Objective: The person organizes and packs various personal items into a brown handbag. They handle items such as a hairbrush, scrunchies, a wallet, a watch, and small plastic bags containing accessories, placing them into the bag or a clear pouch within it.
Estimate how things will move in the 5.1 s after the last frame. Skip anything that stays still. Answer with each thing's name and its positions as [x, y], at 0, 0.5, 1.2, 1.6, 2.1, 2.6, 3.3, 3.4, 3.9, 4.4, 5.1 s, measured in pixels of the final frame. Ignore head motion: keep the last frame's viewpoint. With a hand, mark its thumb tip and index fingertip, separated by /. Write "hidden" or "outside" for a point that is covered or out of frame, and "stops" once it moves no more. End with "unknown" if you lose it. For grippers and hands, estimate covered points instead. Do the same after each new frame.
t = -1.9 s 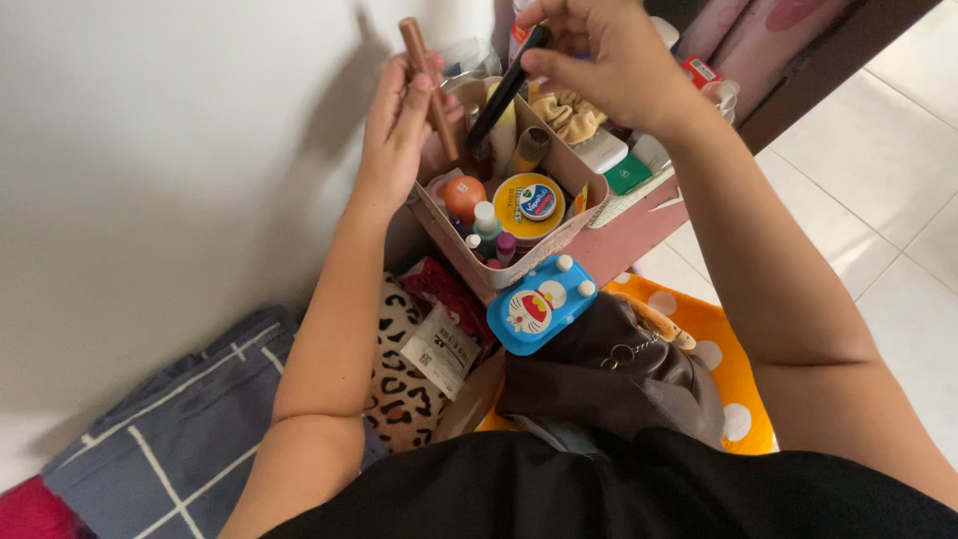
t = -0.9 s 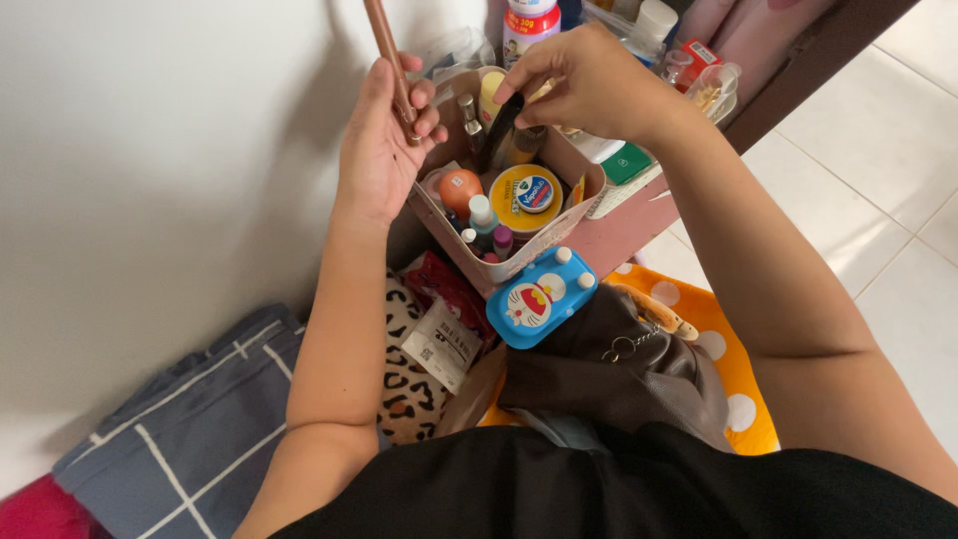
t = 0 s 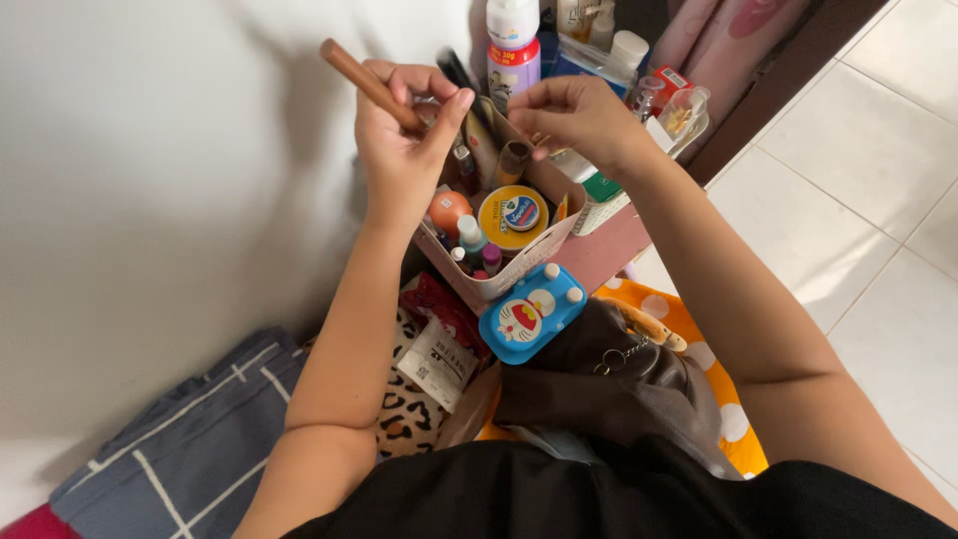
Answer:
brown makeup pencil: [377, 90] [395, 99] [387, 109] [408, 125] [437, 135] hidden hidden hidden [455, 147] stops
black mascara tube: [467, 90] [456, 146] [468, 151] [474, 153] [465, 138] hidden hidden hidden [465, 161] stops
left hand: [465, 94]/[420, 87] [410, 111]/[412, 93] [402, 112]/[410, 106] [423, 131]/[411, 118] [427, 148]/[425, 129] [435, 147]/[445, 131] [442, 136]/[439, 122] [446, 134]/[456, 111] [445, 173]/[447, 141] [459, 213]/[466, 200] [460, 206]/[478, 195]
right hand: [521, 118]/[517, 112] [476, 124]/[474, 111] [445, 142]/[451, 135] [470, 142]/[474, 116] [461, 135]/[465, 107] [455, 161]/[446, 142] [466, 167]/[454, 154] [463, 163]/[453, 147] [510, 153]/[496, 140] [556, 195]/[549, 181] [566, 245]/[557, 232]

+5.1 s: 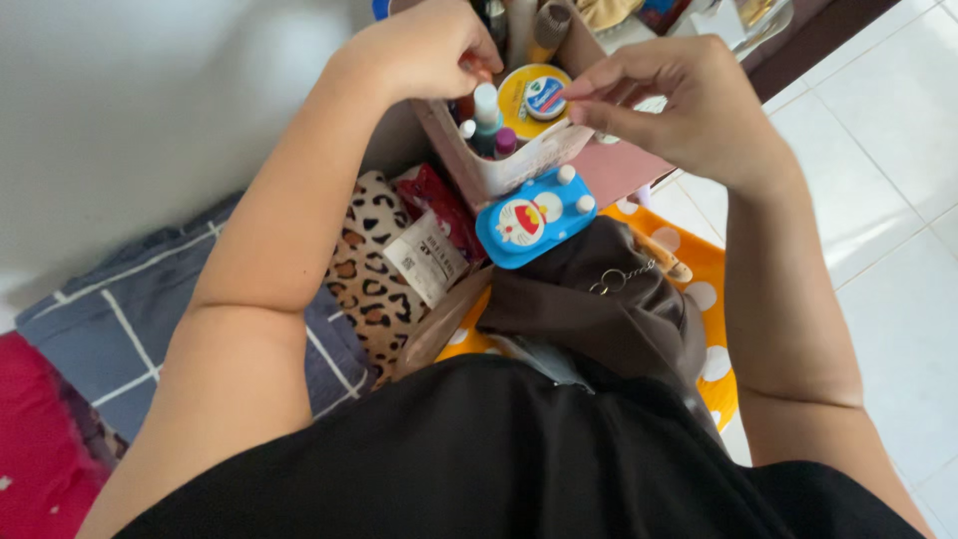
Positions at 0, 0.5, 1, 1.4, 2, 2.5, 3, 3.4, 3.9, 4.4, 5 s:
tan satin scrunchie: [606, 9] [606, 9] [606, 9] [606, 9] [612, 10] outside [498, 16] [552, 80] [549, 113] stops
brown leather handbag: [596, 302] [596, 302] [596, 302] [596, 302] [596, 302] [596, 302] [596, 302] [596, 302] [596, 302] [596, 302] [628, 330]
left hand: [466, 75]/[489, 68] [409, 7]/outside [514, 79]/[521, 59] [524, 130]/[501, 98] [598, 35]/[597, 15] outside outside [556, 82]/[539, 58] [533, 57]/[524, 62] [618, 204]/[622, 179] [624, 330]/[644, 298]
right hand: [580, 112]/[572, 96] [669, 100]/[664, 79] [736, 123]/[732, 98] [767, 172]/[759, 157] [725, 175]/[716, 156] [725, 177]/[712, 159] [714, 180]/[702, 161] [690, 165]/[679, 142] [684, 76]/[683, 52] [711, 225]/[707, 205] [669, 333]/[671, 301]

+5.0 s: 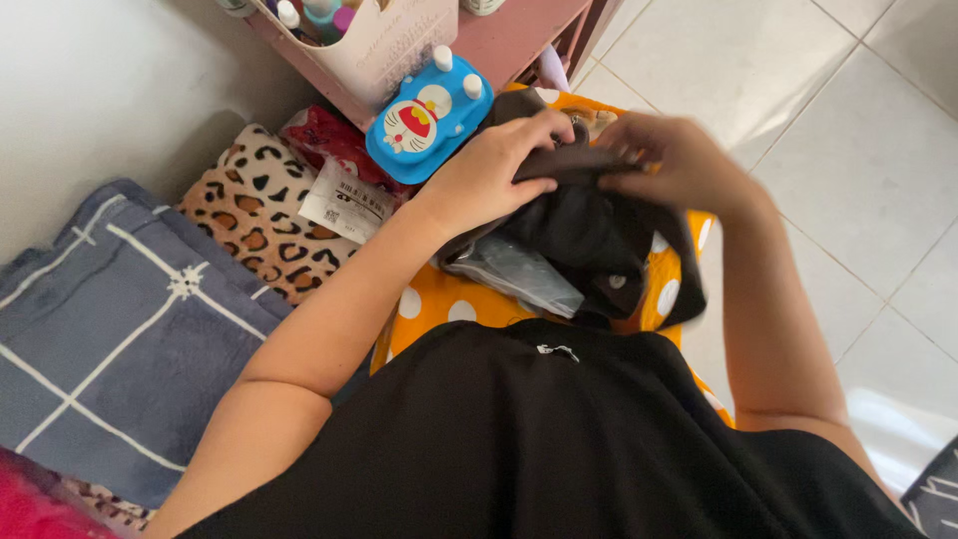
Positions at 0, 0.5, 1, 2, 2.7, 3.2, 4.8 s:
brown leather handbag: [576, 210] [592, 204] [601, 197] [617, 188] [593, 225] [564, 215] [564, 215]
clear plastic pouch: [519, 275] [515, 266] [558, 266] hidden hidden hidden hidden
folded banknote: hidden hidden [555, 214] [565, 214] [577, 238] [562, 110] hidden
left hand: [551, 189]/[561, 142] [520, 201]/[538, 175] [522, 195]/[552, 132] [492, 248]/[565, 139] [558, 242]/[591, 176] [542, 121]/[553, 83] unknown
right hand: [608, 188]/[604, 152] [556, 271]/[539, 256] [566, 265]/[572, 243] [594, 241]/[583, 222] [608, 244]/[604, 234] [627, 192]/[618, 186] [599, 223]/[600, 211]

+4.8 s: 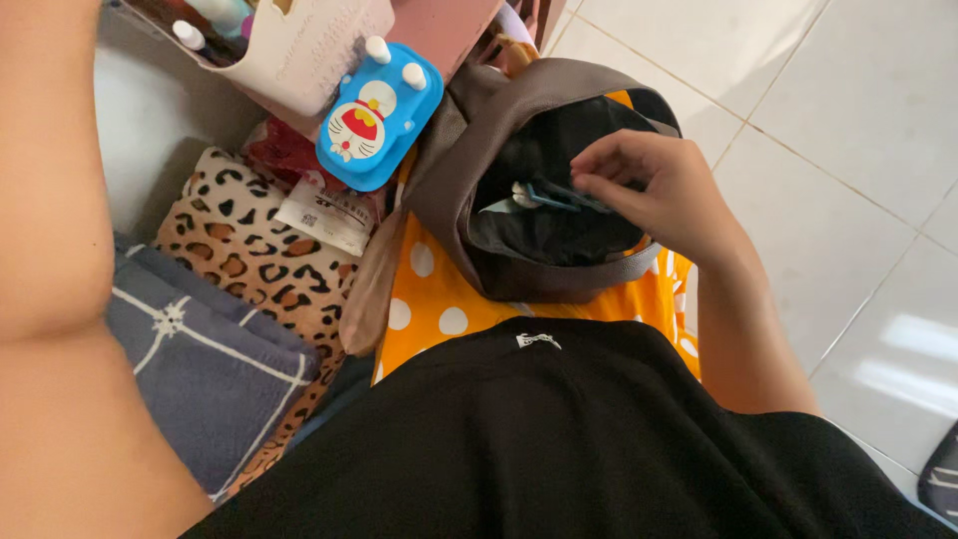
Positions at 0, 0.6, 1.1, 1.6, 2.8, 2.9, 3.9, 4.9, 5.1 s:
teal-edged card: [569, 196] [582, 175] outside outside outside outside outside outside hidden
crumpled white tissue: [524, 195] [543, 196] [531, 185] [523, 177] [524, 180] [524, 184] [536, 166] stops
right hand: [584, 183]/[582, 170] [583, 180]/[585, 156] outside outside outside outside outside outside outside

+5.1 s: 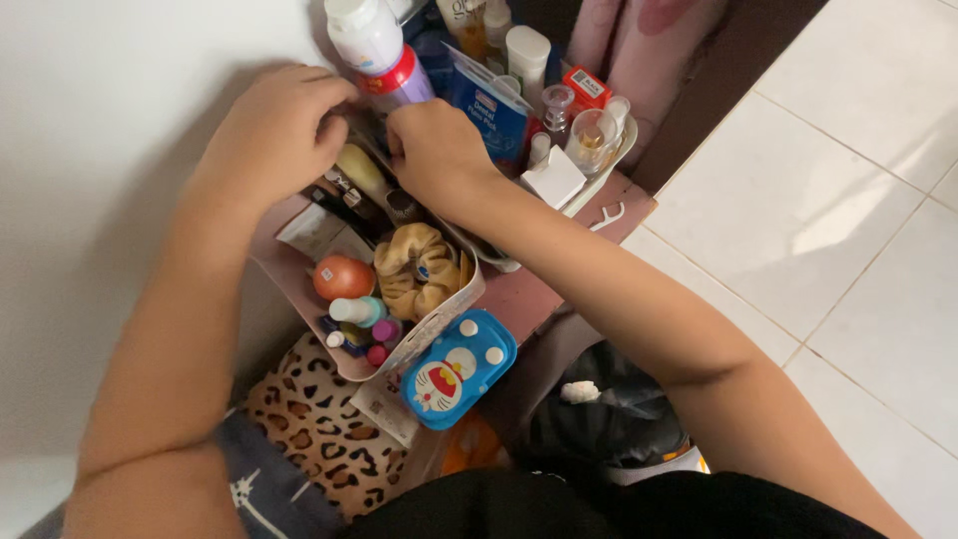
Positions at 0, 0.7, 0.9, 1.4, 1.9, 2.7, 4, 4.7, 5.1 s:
brown leather handbag: [596, 397] [596, 397] [596, 397] [598, 413] [586, 405] [596, 433] [597, 425] stops
teal wallet: hidden hidden hidden [568, 495] [572, 489] [577, 481] [699, 175] [694, 219] [687, 243]
blue dental floss pick pack: [488, 108] [488, 108] [488, 108] [488, 108] [488, 108] [488, 108] [521, 101] [386, 89] [373, 129]
left hand: [340, 121]/[352, 101] [421, 360]/[439, 345] [562, 481]/[578, 480] outside/[568, 429] [556, 534]/[594, 438] [536, 497]/[535, 495] [484, 88]/[541, 35] [320, 89]/[340, 77] [305, 139]/[332, 134]
right hand: [407, 151]/[404, 153] [553, 274]/[562, 269] [588, 425]/[579, 410] outside/[624, 453] [592, 451]/[592, 435] [592, 487]/[578, 444] [726, 178]/[813, 134] [729, 222]/[800, 174] [722, 241]/[791, 196]

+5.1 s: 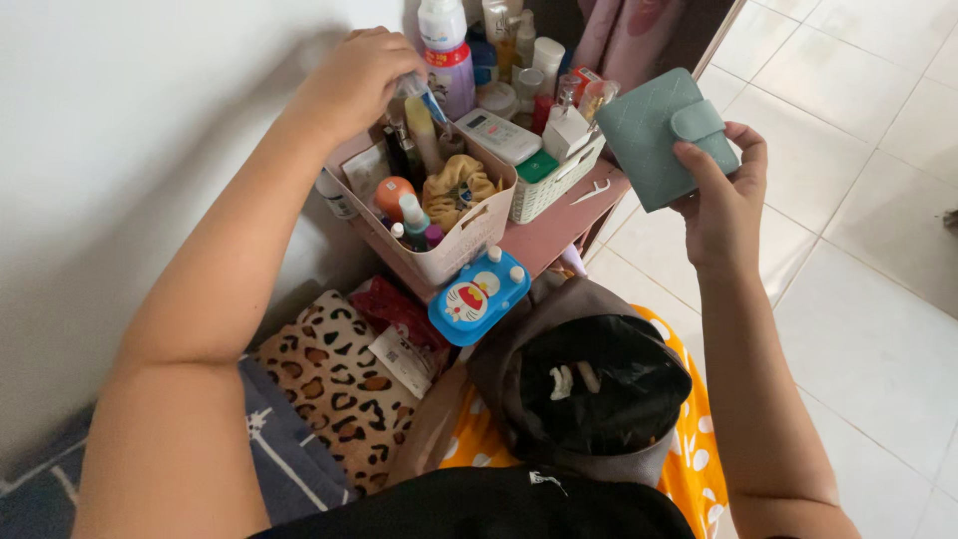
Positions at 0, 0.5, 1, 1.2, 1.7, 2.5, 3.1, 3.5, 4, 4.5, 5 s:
teal wallet: [668, 138] [658, 145] [538, 77] [533, 96] [516, 153] [538, 132] [495, 142] [483, 174] [593, 43] [589, 56] [581, 64]
blue dental floss pick pack: [430, 102] [440, 91] [450, 71] [448, 96] [460, 95] [478, 75] [457, 78] [451, 106] [453, 145] [447, 145] [444, 150]
left hand: [395, 82]/[417, 80] [427, 66]/[442, 67] [429, 53]/[444, 42] [422, 85]/[446, 71] [440, 87]/[451, 58] [434, 147]/[442, 135] [421, 159]/[421, 146] [420, 126]/[437, 84] [447, 127]/[453, 132] [435, 145]/[450, 136] [430, 142]/[446, 130]
right hand: [687, 146]/[724, 126] [677, 152]/[716, 126] [571, 81]/[588, 64] [564, 46]/[546, 58] [461, 112]/[477, 76] [501, 71]/[509, 95] [473, 78]/[489, 84] [448, 132]/[462, 124] outside/[596, 17] [644, 4]/[590, 33] [628, 42]/[599, 60]

